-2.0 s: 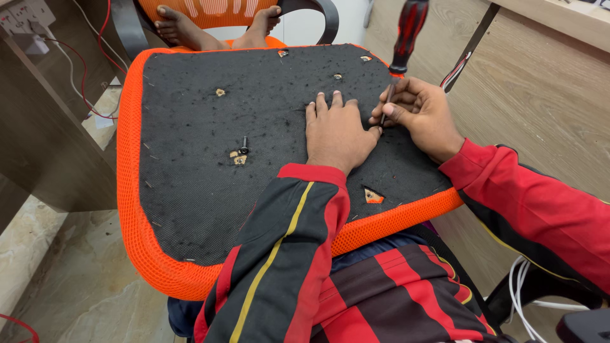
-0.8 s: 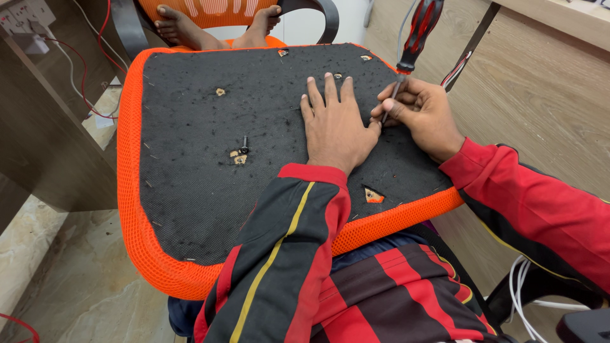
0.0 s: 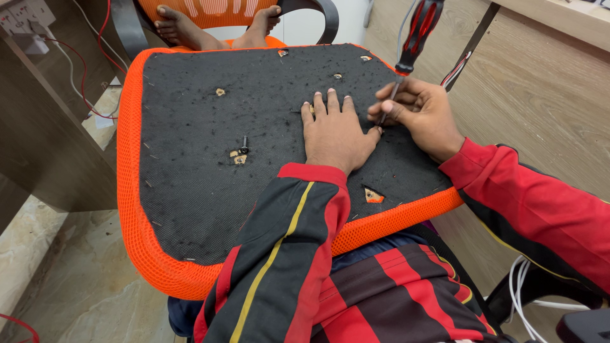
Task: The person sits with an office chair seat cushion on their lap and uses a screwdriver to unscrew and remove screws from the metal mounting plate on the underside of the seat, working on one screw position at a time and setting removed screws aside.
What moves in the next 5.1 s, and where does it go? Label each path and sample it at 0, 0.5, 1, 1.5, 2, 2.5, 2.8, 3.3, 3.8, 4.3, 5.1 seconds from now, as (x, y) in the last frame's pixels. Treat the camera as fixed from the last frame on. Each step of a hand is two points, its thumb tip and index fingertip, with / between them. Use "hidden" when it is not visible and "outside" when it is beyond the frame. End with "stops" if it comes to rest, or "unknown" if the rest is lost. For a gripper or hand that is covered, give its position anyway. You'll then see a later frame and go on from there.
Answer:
red and black screwdriver: (405, 66) (394, 62) (396, 70) (409, 66) (418, 61) (424, 58) (422, 60) (424, 60) (422, 60) (409, 58) (262, 68)
black screw: (245, 146) (245, 146) (245, 146) (245, 146) (245, 146) (245, 146) hidden hidden hidden (247, 158) (250, 159)
left hand: (377, 131)/(343, 97) (376, 130)/(343, 96) (375, 132)/(344, 98) (376, 132)/(343, 97) (370, 139)/(337, 102) (309, 174)/(290, 130) (279, 162)/(258, 126) (238, 150)/(252, 144) (238, 134)/(241, 131) (248, 147)/(242, 144) (250, 151)/(241, 118)
right hand: (386, 104)/(380, 95) (388, 109)/(377, 95) (385, 108)/(382, 103) (385, 103)/(387, 97) (393, 97)/(393, 90) (399, 95)/(399, 90) (396, 97)/(398, 91) (397, 96)/(398, 91) (397, 96)/(397, 90) (383, 96)/(385, 89) (247, 111)/(248, 103)

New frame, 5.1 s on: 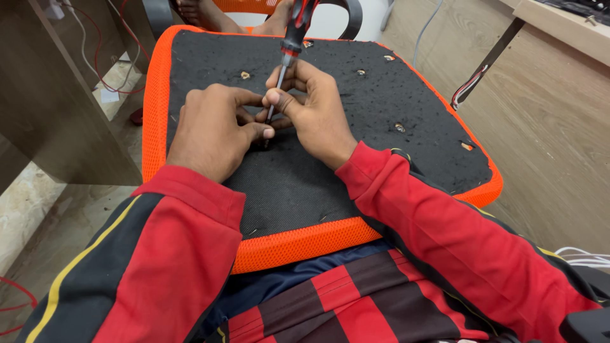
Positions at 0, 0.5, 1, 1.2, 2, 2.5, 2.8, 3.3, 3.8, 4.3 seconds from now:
red and black screwdriver: (291, 48) (283, 46) (273, 51) (274, 50) (267, 52) (272, 50) (272, 51) (275, 57) (273, 52) (267, 58)
left hand: (270, 131)/(264, 98) (267, 133)/(260, 107) (259, 136)/(263, 121) (261, 135)/(262, 116) (266, 140)/(264, 109) (266, 138)/(265, 106) (268, 141)/(258, 113) (267, 140)/(258, 117) (267, 139)/(259, 118) (267, 136)/(264, 106)
right hand: (271, 91)/(272, 83) (265, 95)/(267, 87) (257, 102)/(267, 93) (257, 95)/(257, 84) (257, 103)/(265, 87) (255, 105)/(267, 89) (264, 101)/(257, 89) (262, 102)/(249, 92) (261, 99)/(255, 90) (257, 104)/(263, 95)

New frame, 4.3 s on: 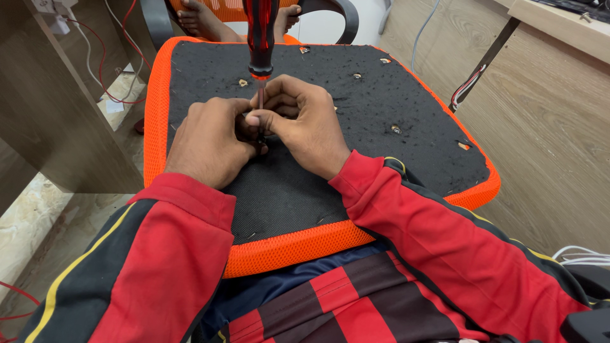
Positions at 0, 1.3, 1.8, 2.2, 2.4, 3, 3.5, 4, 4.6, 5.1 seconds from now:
left hand: (262, 145)/(259, 115) (263, 147)/(261, 126) (266, 148)/(262, 116) (262, 142)/(257, 105) (258, 138)/(261, 103) (245, 139)/(263, 113) (257, 146)/(253, 119) (258, 143)/(256, 124) (258, 142)/(257, 119) (258, 147)/(254, 127)
right hand: (252, 114)/(257, 105) (256, 114)/(258, 107) (250, 117)/(262, 108) (251, 117)/(265, 109) (248, 118)/(266, 109) (251, 112)/(254, 104) (258, 109)/(249, 99) (258, 111)/(247, 99) (252, 113)/(252, 102) (257, 108)/(246, 98)

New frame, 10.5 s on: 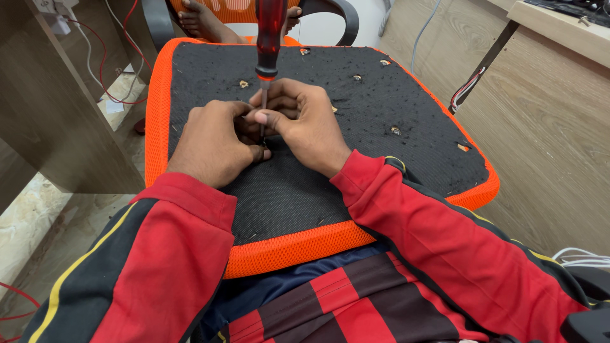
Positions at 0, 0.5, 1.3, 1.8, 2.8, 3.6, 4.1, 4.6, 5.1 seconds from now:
left hand: (266, 155)/(259, 125) (267, 153)/(260, 122) (267, 152)/(261, 127) (266, 152)/(260, 118) (265, 150)/(257, 125) (265, 152)/(256, 100) (267, 153)/(256, 116) (268, 152)/(260, 114) (266, 154)/(256, 117)

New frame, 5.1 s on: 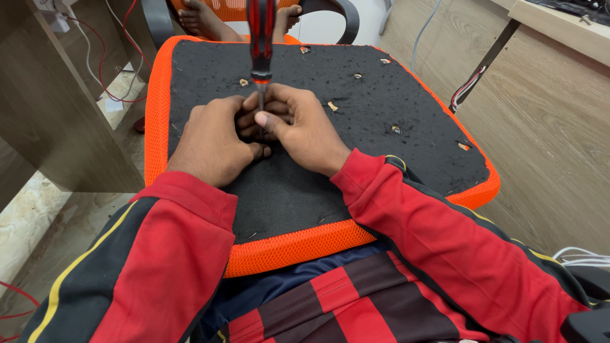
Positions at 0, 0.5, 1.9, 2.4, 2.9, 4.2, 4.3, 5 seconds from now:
left hand: (266, 152)/(256, 115) (264, 149)/(255, 122) (262, 142)/(256, 109) (264, 147)/(256, 111) (264, 144)/(257, 116) (264, 145)/(256, 111) (262, 144)/(256, 111) (260, 138)/(254, 110)
right hand: (258, 116)/(247, 107) (256, 123)/(254, 114) (255, 118)/(253, 107) (259, 119)/(258, 109) (252, 122)/(252, 114) (256, 121)/(255, 115) (256, 120)/(256, 115) (252, 120)/(264, 116)

